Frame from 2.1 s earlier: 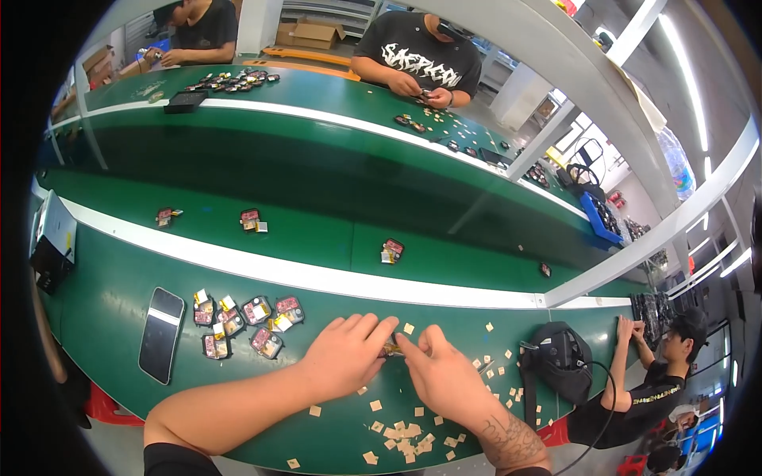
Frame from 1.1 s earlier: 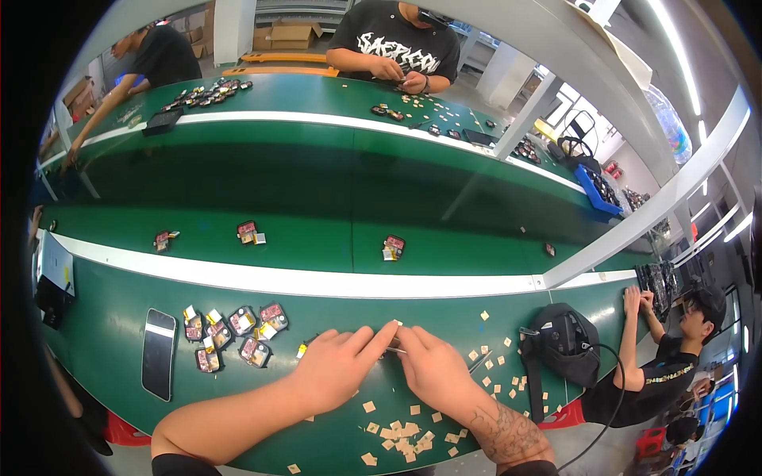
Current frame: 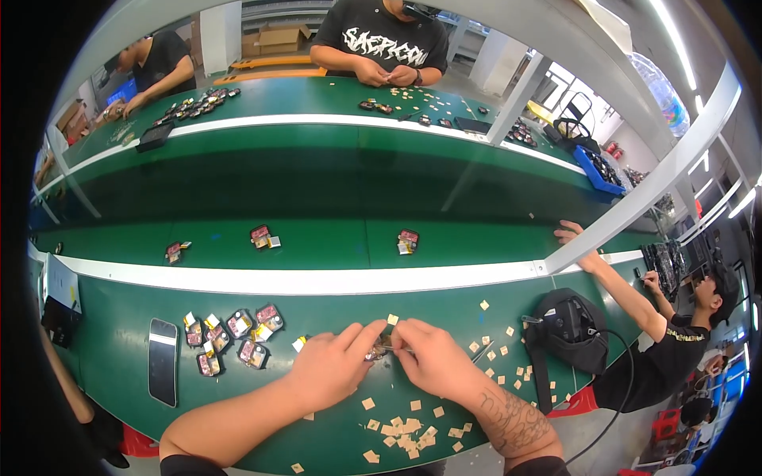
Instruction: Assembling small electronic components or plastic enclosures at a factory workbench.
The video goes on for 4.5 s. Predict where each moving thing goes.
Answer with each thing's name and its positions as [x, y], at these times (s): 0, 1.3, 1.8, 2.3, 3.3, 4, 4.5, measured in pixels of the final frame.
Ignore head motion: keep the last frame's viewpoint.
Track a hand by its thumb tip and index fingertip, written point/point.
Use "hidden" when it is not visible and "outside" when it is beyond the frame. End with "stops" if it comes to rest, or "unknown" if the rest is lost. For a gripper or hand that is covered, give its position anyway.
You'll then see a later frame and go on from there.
left hand: [367, 368]/[380, 325] [364, 365]/[372, 351] [365, 364]/[370, 350] [365, 364]/[372, 347] [367, 364]/[373, 346] [367, 364]/[376, 341] [371, 367]/[379, 352]
right hand: [402, 348]/[401, 342] [396, 348]/[388, 334] [392, 350]/[384, 338] [385, 350]/[381, 336] [391, 348]/[386, 335] [389, 342]/[387, 328] [387, 349]/[385, 341]

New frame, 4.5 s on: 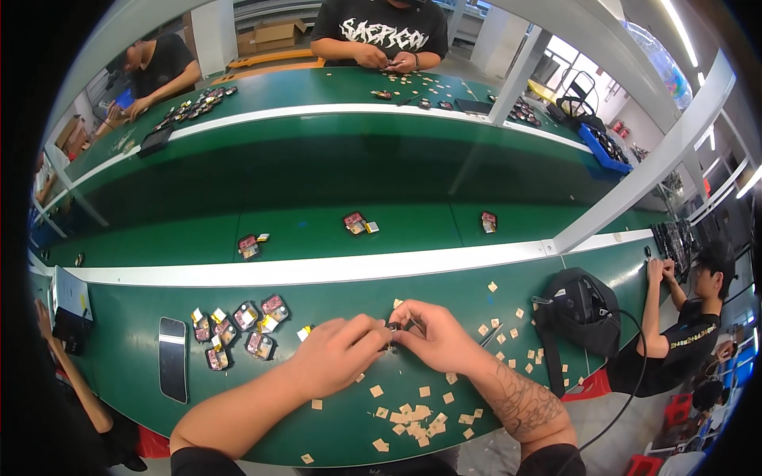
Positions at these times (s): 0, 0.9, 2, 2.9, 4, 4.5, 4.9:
small black electronic module with red circuit board: [392, 334] [426, 280] [464, 231] stops
small black electronic module with red circuit board: [489, 221] [489, 221] [382, 320] [362, 320] [365, 321] [361, 327] [369, 325]
left hand: [378, 354]/[385, 338] [379, 349]/[391, 310] [380, 343]/[377, 288] [372, 337]/[371, 283] [374, 338]/[375, 284] [372, 343]/[379, 299] [369, 344]/[375, 328]
right hand: [395, 335]/[392, 327] [439, 281]/[441, 275] [401, 333]/[387, 300] [406, 304]/[402, 300] [392, 327]/[390, 319] [392, 330]/[382, 316] [398, 327]/[390, 313]

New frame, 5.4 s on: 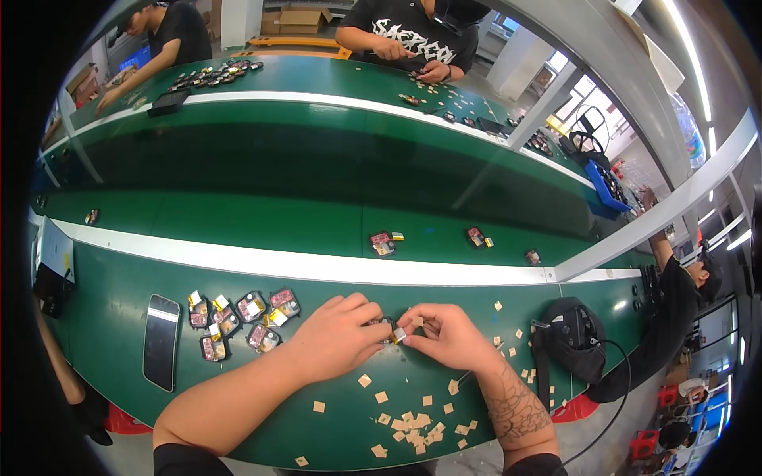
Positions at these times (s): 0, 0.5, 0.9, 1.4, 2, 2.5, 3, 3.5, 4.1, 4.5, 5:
small black electronic module with red circuit board: [388, 332] [390, 329] [389, 330] [389, 333] [393, 335] [417, 331] [425, 330] [491, 242] [500, 244] [514, 248] [514, 248]
small black electronic module with red circuit board: [476, 237] [476, 237] [476, 237] [476, 237] [476, 237] [476, 237] [476, 237] [484, 250] [491, 261] [397, 349] [403, 336]
left hand: [377, 348]/[384, 336] [376, 348]/[379, 336] [376, 349]/[381, 336] [378, 349]/[385, 327] [375, 346]/[381, 325] [380, 338]/[384, 314] [368, 329]/[365, 313] [378, 337]/[391, 302] [387, 341]/[400, 298] [392, 360]/[411, 307] [393, 353]/[409, 311]
right hand: [404, 341]/[397, 326] [399, 334]/[395, 319] [397, 334]/[395, 319] [396, 335]/[394, 320] [392, 326]/[389, 319] [395, 323]/[395, 308] [391, 322]/[391, 309] [495, 243]/[500, 238] [483, 272]/[489, 257] [414, 344]/[408, 322] [431, 322]/[426, 325]

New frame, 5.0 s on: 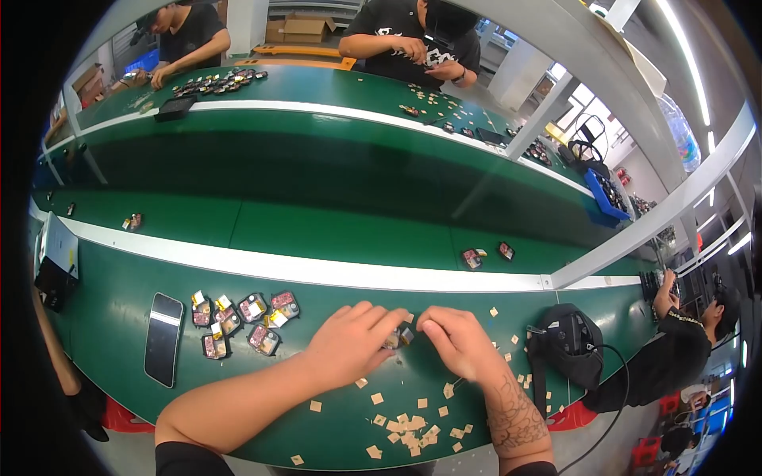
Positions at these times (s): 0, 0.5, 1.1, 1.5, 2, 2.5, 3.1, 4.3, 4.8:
left hand: [388, 357]/[404, 315] [379, 347]/[388, 313] [379, 347]/[386, 322] [381, 349]/[384, 326] [379, 350]/[383, 327] [377, 352]/[383, 327] [371, 355]/[378, 340] stops
right hand: [425, 327]/[420, 330] [404, 343]/[399, 335] [402, 341]/[403, 333] [397, 342]/[400, 337] [400, 343]/[401, 339] [403, 329]/[405, 315] [396, 342]/[398, 328] [402, 343]/[394, 327] [392, 343]/[386, 330]

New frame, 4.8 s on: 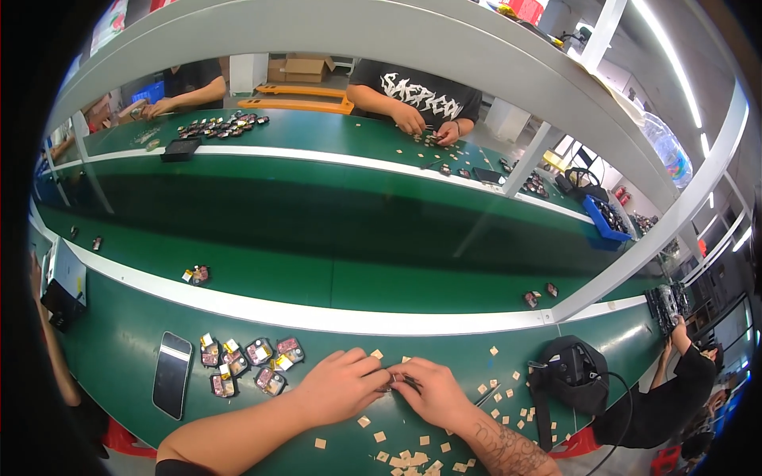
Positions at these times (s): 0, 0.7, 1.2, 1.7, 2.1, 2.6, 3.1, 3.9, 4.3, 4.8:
small black electronic module with red circuit board: [388, 381] [392, 386] [399, 396] [411, 400] [414, 411] [531, 311] [501, 301] stops
small black electronic module with red circuit board: [531, 299] [531, 299] [531, 299] [531, 299] [531, 299] [531, 299] [531, 299] hidden hidden [595, 331]
left hand: [380, 394]/[381, 383] [383, 393]/[386, 378] [382, 394]/[384, 378] [385, 383]/[385, 361] [380, 378]/[380, 361] [375, 384]/[388, 355] [382, 386]/[395, 359] [382, 386]/[394, 359] [383, 387]/[395, 360] [388, 390]/[403, 356]
right hand: [396, 384]/[390, 372] [393, 381]/[392, 375] [394, 387]/[391, 375] [396, 373]/[396, 362] [388, 369]/[392, 365] [484, 292]/[488, 291] [589, 314]/[595, 312] [557, 292]/[558, 294] [585, 284]/[585, 288] [587, 320]/[590, 322]

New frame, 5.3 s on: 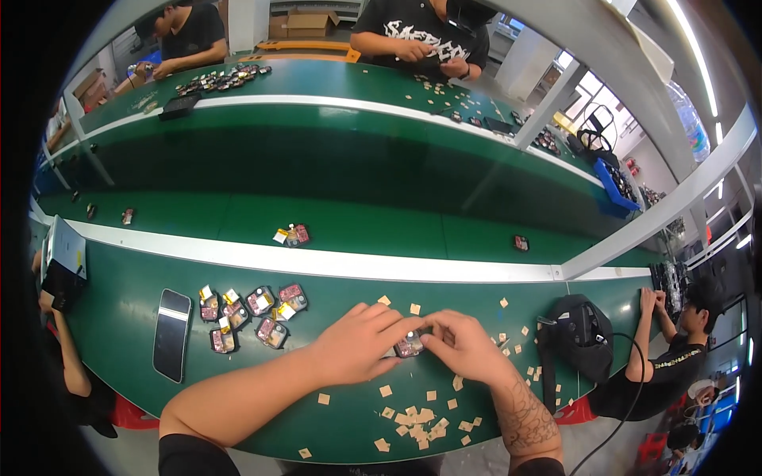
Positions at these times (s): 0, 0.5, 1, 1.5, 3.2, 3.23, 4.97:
left hand: [395, 364]/[421, 323] [401, 371]/[419, 322] [404, 362]/[424, 319] [399, 355]/[424, 318] [399, 355]/[421, 320] [398, 354]/[420, 320] [391, 360]/[405, 346]
right hand: [423, 341]/[423, 332] [436, 331]/[430, 327] [444, 338]/[433, 324] [435, 347]/[421, 333] [429, 347]/[418, 334] stops

